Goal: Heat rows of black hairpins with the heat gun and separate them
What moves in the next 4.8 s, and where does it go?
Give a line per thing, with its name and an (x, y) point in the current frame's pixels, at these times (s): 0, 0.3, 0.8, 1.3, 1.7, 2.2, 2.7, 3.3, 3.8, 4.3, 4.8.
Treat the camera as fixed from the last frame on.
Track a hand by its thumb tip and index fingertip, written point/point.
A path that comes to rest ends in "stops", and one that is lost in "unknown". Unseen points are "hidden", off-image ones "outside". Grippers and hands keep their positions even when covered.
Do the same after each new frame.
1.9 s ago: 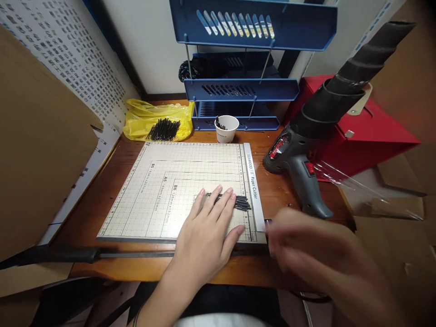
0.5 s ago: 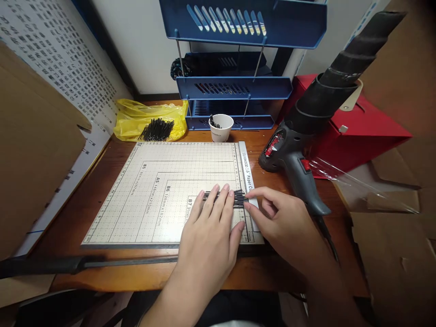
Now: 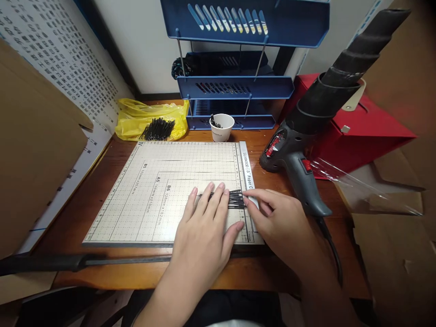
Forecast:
left hand: (243, 221)/(230, 191) (247, 222)/(234, 192) (245, 224)/(231, 193) (246, 222)/(235, 191) (236, 213)/(229, 184) (250, 217)/(245, 187) (242, 214)/(238, 186) (244, 214)/(240, 186) (244, 214)/(241, 186) (244, 216)/(240, 185) (242, 219)/(234, 189)
right hand: (249, 200)/(242, 198) (248, 194)/(240, 194) (241, 189)/(237, 193) (250, 196)/(246, 195) (249, 206)/(240, 189) (256, 207)/(248, 188) (248, 208)/(240, 186) (246, 202)/(243, 188) (250, 199)/(249, 184) (252, 200)/(250, 186) (254, 193)/(251, 181)

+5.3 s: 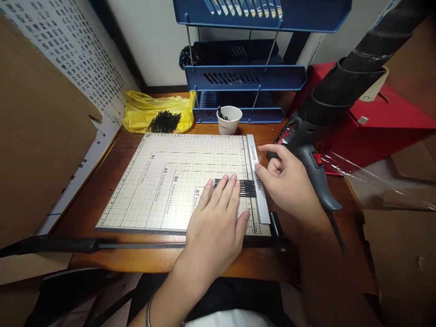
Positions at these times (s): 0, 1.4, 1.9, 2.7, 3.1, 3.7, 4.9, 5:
left hand: (248, 210)/(241, 181) (244, 211)/(231, 180) (223, 196)/(219, 168) (245, 210)/(239, 181) (245, 203)/(242, 175) (249, 196)/(249, 174) (244, 202)/(238, 176) unknown
right hand: (258, 167)/(257, 153) (246, 178)/(257, 144) (244, 182)/(257, 145) (249, 175)/(256, 144) (250, 175)/(255, 145) (253, 165)/(245, 168) (246, 178)/(250, 152) (247, 177)/(247, 153)

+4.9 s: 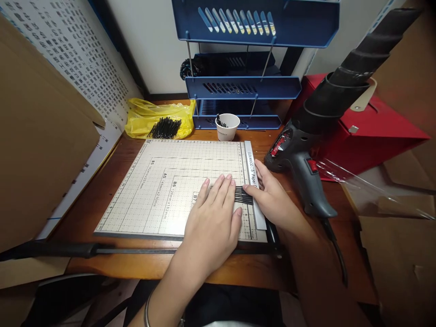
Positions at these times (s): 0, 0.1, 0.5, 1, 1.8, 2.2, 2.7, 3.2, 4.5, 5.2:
right hand: (244, 184)/(248, 158) (245, 183)/(245, 159) (242, 185)/(241, 162) (243, 183)/(241, 163) (243, 182)/(241, 163) (247, 178)/(241, 161) (246, 179)/(241, 163) (241, 187)/(239, 162) (249, 185)/(255, 150) (250, 186)/(250, 150)

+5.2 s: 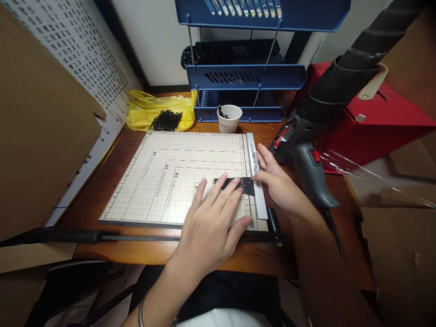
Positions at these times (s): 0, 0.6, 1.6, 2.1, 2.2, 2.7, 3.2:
left hand: (248, 215)/(242, 190) (265, 208)/(244, 173) (265, 209)/(249, 172) (223, 205)/(208, 172) (230, 208)/(219, 176) (235, 209)/(228, 180) (237, 207)/(229, 173)
right hand: (251, 177)/(252, 141) (250, 172)/(252, 141) (335, 160)/(347, 149) (304, 176)/(322, 148) (305, 177)/(319, 150) (306, 177)/(319, 149) (307, 176)/(315, 152)

